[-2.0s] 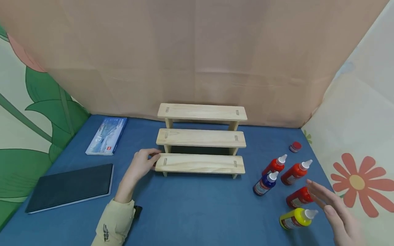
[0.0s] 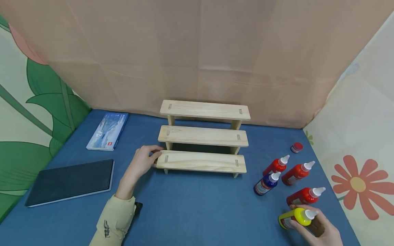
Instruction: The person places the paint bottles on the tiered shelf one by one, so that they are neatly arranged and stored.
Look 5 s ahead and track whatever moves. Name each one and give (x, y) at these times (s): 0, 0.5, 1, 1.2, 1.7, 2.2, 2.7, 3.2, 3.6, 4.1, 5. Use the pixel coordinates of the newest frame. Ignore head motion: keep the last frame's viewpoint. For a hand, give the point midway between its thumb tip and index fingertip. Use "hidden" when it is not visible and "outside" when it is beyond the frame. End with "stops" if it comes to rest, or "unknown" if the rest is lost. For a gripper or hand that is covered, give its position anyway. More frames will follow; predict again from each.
yellow paint bottle: (295, 218) (294, 213) (289, 207) (286, 202) (278, 188) (271, 175) (268, 159) (263, 143) (257, 129) (249, 113) (243, 100)
right hand: (289, 210) (289, 206) (284, 200) (281, 195) (276, 181) (267, 166) (264, 152) (261, 136) (253, 122) (246, 108) (240, 94)

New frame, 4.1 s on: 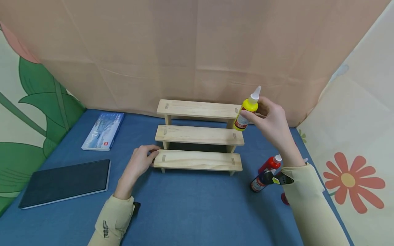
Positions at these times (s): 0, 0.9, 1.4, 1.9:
yellow paint bottle: (246, 113) (240, 100) (236, 99) (235, 98)
right hand: (242, 108) (236, 94) (232, 93) (232, 91)

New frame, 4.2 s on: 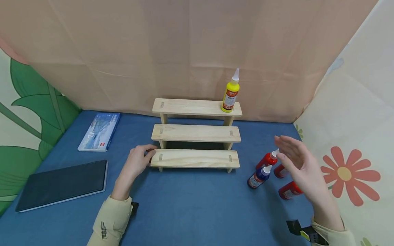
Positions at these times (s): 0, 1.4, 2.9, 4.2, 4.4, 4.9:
right hand: (275, 145) (261, 170) (257, 173) (255, 169) (255, 169) (254, 166)

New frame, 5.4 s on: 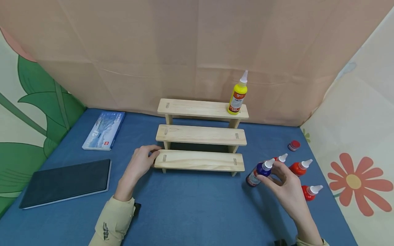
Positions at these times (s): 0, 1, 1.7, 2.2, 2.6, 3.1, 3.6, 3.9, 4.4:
blue paint bottle: (259, 173) (250, 160) (242, 152) (238, 148) (237, 142) (231, 137) (226, 126) (222, 118) (218, 104)
right hand: (258, 168) (249, 155) (242, 147) (238, 142) (236, 137) (230, 131) (225, 119) (221, 111) (217, 97)

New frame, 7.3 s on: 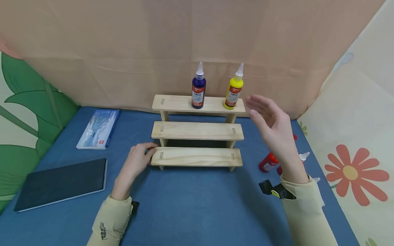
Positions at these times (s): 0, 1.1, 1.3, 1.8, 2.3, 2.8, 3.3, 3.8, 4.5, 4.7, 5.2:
red paint bottle: (300, 188) (300, 188) (300, 188) (300, 188) (299, 189) (299, 188) (299, 189) (297, 186) (291, 182) (289, 180) (280, 173)
right hand: (247, 103) (308, 144) (314, 153) (309, 170) (299, 180) (297, 183) (298, 183) (297, 180) (291, 175) (288, 173) (280, 165)

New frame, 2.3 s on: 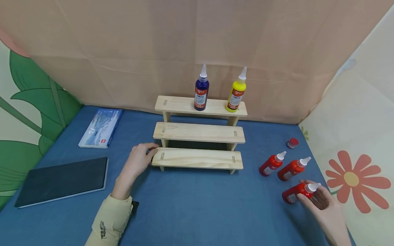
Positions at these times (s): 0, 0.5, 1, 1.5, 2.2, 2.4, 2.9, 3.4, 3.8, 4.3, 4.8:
red paint bottle: (299, 193) (300, 192) (299, 193) (297, 190) (292, 186) (289, 183) (281, 176) (273, 171) (269, 168) (260, 157) (251, 147)
right hand: (300, 185) (297, 187) (298, 188) (297, 185) (292, 179) (289, 176) (281, 168) (273, 165) (268, 162) (259, 152) (251, 142)

